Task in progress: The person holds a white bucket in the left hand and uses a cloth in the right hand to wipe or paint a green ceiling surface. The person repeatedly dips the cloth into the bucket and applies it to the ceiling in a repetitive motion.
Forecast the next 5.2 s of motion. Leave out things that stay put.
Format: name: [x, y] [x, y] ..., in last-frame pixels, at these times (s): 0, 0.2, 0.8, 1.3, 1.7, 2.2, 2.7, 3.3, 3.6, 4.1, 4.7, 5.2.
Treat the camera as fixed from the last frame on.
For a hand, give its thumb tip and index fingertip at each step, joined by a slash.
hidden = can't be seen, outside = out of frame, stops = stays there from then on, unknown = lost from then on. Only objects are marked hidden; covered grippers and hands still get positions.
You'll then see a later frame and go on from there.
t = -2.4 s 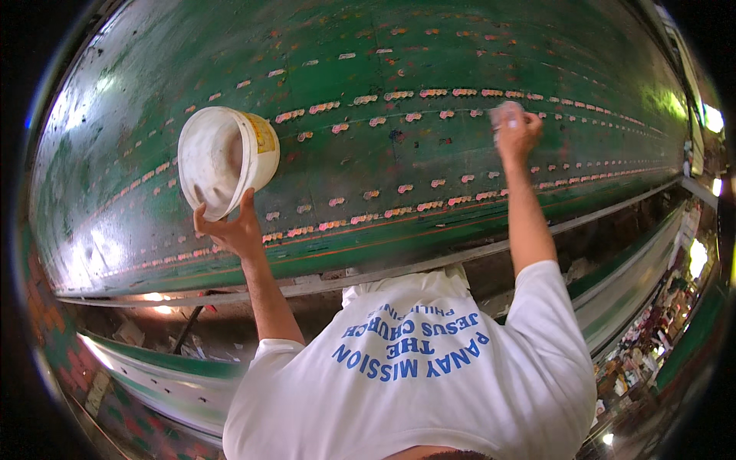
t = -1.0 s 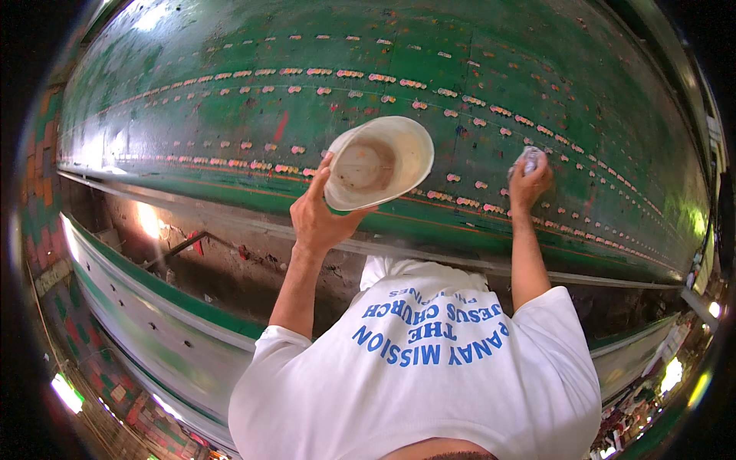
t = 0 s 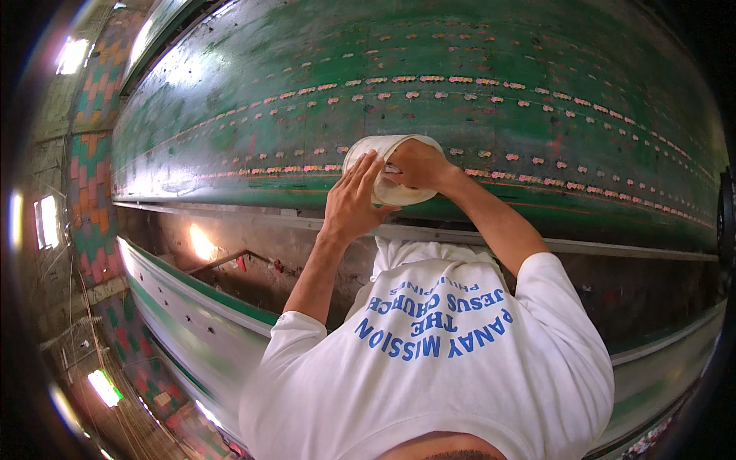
white plastic bucket with yellow label: [393, 168] [396, 170] [402, 172] [399, 166] [346, 147] [295, 163] [295, 146] [296, 143] [293, 146] [299, 145] [301, 194] [332, 167]
small crumpled whitish cloth: [393, 169] [403, 167] [426, 161] [464, 142] [497, 126] [444, 75] [442, 59] [431, 25] [372, 27] [541, 59] [323, 91] [459, 161]
left hand: [392, 206]/[381, 159] [400, 211]/[397, 170] [416, 213]/[415, 188] [413, 202]/[418, 172] [353, 179]/[312, 162] [298, 186]/[263, 186] [299, 171]/[265, 168] [304, 168]/[265, 168] [299, 170]/[262, 171] [306, 173]/[268, 171] [312, 225]/[271, 223] [337, 192]/[301, 197]
right hand: [391, 178]/[391, 166] [387, 177]/[380, 169] [392, 190]/[382, 169] [413, 182]/[403, 172] [508, 105]/[495, 99] [435, 81]/[443, 66] [437, 64]/[439, 56] [425, 24]/[430, 19] [371, 31]/[369, 28] [535, 51]/[545, 52] [315, 102]/[312, 96] [451, 174]/[444, 165]

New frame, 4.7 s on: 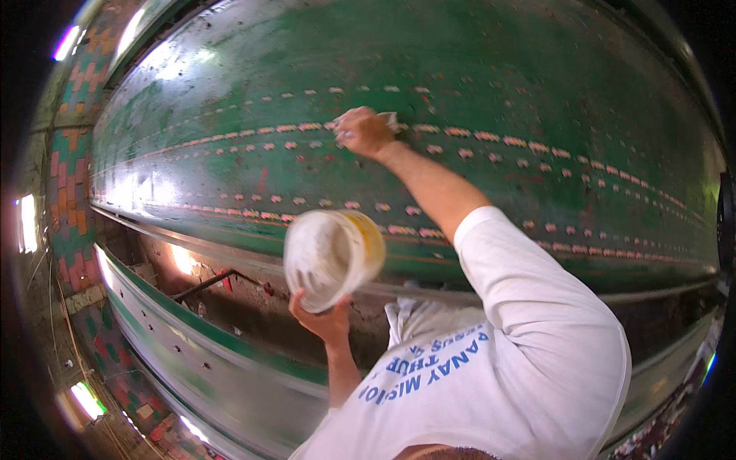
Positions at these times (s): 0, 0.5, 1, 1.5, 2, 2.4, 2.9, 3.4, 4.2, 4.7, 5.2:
white plastic bucket with yellow label: [333, 258] [378, 235] [459, 246] [449, 195] [450, 165] [433, 170] [429, 190] [535, 216] [601, 226] [572, 237] [541, 255]
small crumpled whitish cloth: [351, 124] [499, 225] [632, 235] [527, 225] [628, 213] [546, 239] [517, 200] [633, 232] [607, 241] [663, 242] [622, 217]
left hand: [349, 294]/[299, 290] [385, 266]/[342, 268] [459, 274]/[427, 269] [455, 229]/[409, 225] [460, 200]/[414, 188] [437, 203]/[397, 197] [434, 221]/[395, 219] [533, 246]/[510, 236] [596, 256]/[592, 238] [570, 264]/[557, 255] [544, 281]/[520, 284]
right hand: [341, 137]/[338, 129] [490, 237]/[486, 230] [632, 233]/[633, 232] [515, 233]/[514, 226] [626, 209]/[630, 206] [539, 250]/[538, 242] [506, 210]/[504, 199] [629, 236]/[631, 229] [597, 241]/[600, 232] [662, 239]/[665, 238] [618, 217]/[623, 212]

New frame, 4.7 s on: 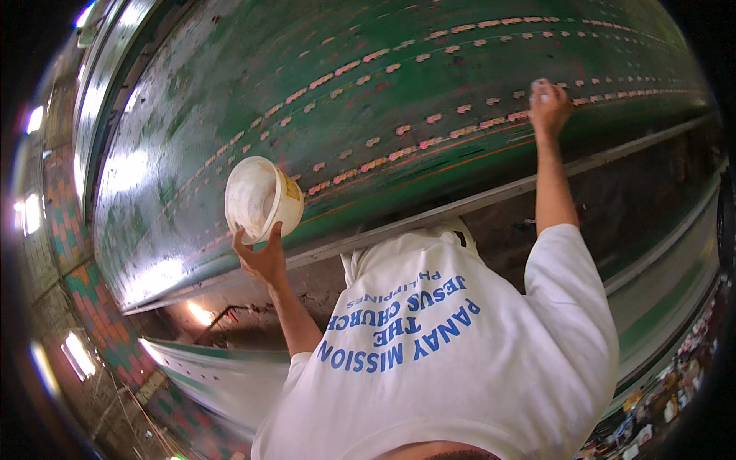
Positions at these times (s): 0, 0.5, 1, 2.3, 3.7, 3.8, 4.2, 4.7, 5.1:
white plastic bucket with yellow label: [263, 200] [244, 231] [242, 200] [224, 184] [217, 173] [220, 175] [222, 183] [234, 186] [268, 179]
small crumpled whitish cloth: [541, 90] [394, 110] [334, 129] [342, 36] [445, 9] [434, 3] [233, 97] [399, 47] [494, 104]
left hand: [278, 223]/[241, 228] [261, 248]/[233, 260] [261, 221]/[229, 216] [247, 204]/[203, 197] [239, 193]/[197, 182] [243, 195]/[200, 184] [246, 201]/[204, 204] [257, 202]/[218, 211] [292, 201]/[238, 201]
right hand: [535, 86]/[541, 81] [388, 115]/[388, 104] [336, 137]/[328, 131] [341, 39]/[338, 35] [435, 7]/outside [420, 5]/outside [232, 101]/[228, 101] [397, 53]/[393, 42] [494, 113]/[492, 95]

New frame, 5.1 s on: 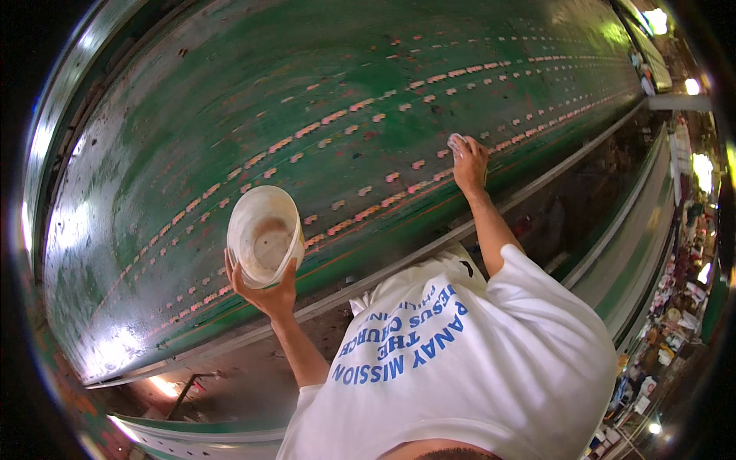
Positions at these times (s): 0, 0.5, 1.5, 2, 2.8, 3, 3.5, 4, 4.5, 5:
white plastic bucket with yellow label: [266, 236] [400, 183] [434, 165] [362, 261] [434, 209] [473, 171] [510, 167] [519, 157] [540, 140] [540, 129]
small crumpled whitish cloth: [458, 145] [519, 100] [441, 154] [546, 113] [411, 175] [470, 123] [538, 92] [511, 124] [510, 131] [505, 130]
left hand: [293, 258]/[236, 263] [414, 213]/[378, 199] [443, 195]/[427, 179] [389, 267]/[350, 302] [447, 224]/[430, 236] [478, 194]/[473, 185] [514, 182]/[519, 166] [519, 179]/[530, 158] [534, 164]/[554, 137] [536, 153]/[555, 126]
right hand: [457, 152]/[456, 137] [519, 107]/[519, 96] [446, 160]/[438, 157] [542, 111]/[545, 109] [415, 180]/[405, 178] [476, 129]/[469, 121] [534, 93]/[533, 87] [510, 116]/[504, 110] [510, 108]/[502, 106] [504, 107]/[497, 105]

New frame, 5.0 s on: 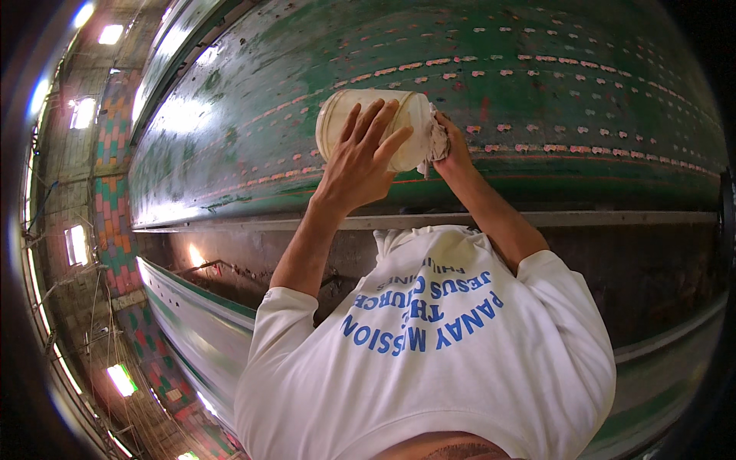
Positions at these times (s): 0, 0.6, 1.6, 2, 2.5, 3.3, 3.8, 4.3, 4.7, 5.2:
white plastic bucket with yellow label: [376, 130] [382, 112] [395, 90] [395, 67] [275, 147] [255, 145] [256, 135] [254, 118] [251, 135] [242, 161]
small crumpled whitish cloth: [435, 140] [443, 127] [451, 120] [462, 101] [528, 107] [454, 62] [344, 93] [482, 24] [410, 13] [326, 51]
left hand: [390, 164]/[406, 129] [395, 144]/[420, 113] [409, 132]/[450, 116] [406, 105]/[445, 80] [288, 157]/[241, 159] [264, 156]/[232, 165] [264, 144]/[232, 155] [262, 125]/[229, 138] [256, 144]/[227, 159] [251, 172]/[217, 186]
right hand: [439, 111]/[427, 108] [453, 97]/[431, 93] [462, 91]/[446, 86] [471, 71]/[454, 63] [528, 93]/[535, 88] [454, 70]/[450, 63] [342, 100]/[339, 95] [479, 30]/[477, 20] [405, 16]/[407, 10] [328, 55]/[321, 54]

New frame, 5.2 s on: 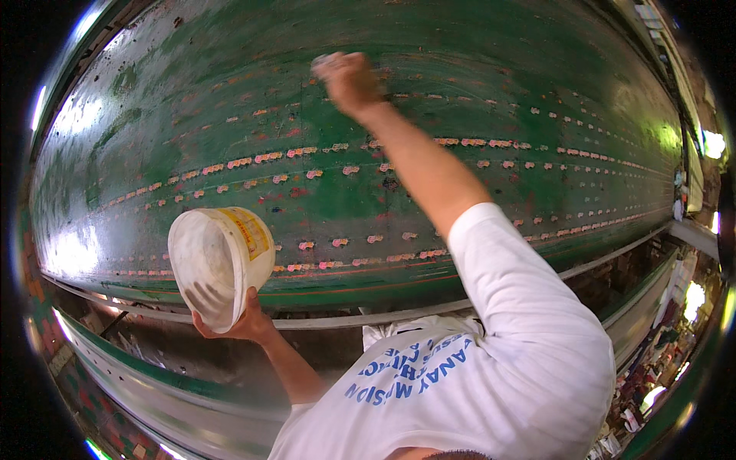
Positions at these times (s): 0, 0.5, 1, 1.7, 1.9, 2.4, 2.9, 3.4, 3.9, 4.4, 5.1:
white plastic bucket with yellow label: [221, 263] [297, 270] [491, 250] [540, 233] [542, 234] [486, 210] [463, 193] [452, 155] [458, 148] [455, 146] [530, 176]
small crumpled whitish cloth: [330, 67] [561, 124] [481, 224] [595, 196] [542, 199] [565, 161] [563, 156] [554, 120] [567, 104] [526, 64] [574, 156]
left hand: [249, 286]/[192, 310] [327, 295]/[255, 314] [502, 279]/[459, 309] [541, 262]/[524, 277] [542, 260]/[525, 280] [494, 230]/[455, 248] [478, 212]/[443, 237] [469, 180]/[424, 189] [482, 178]/[416, 185] [480, 176]/[418, 184] [542, 209]/[501, 195]
right hand: [333, 75]/[321, 70] [552, 120]/[556, 115] [471, 242]/[463, 234] [592, 197]/[594, 195] [538, 207]/[538, 204] [564, 165]/[561, 159] [561, 164]/[561, 157] [554, 132]/[553, 124] [564, 111]/[565, 106] [528, 71]/[522, 64] [572, 165]/[573, 156]

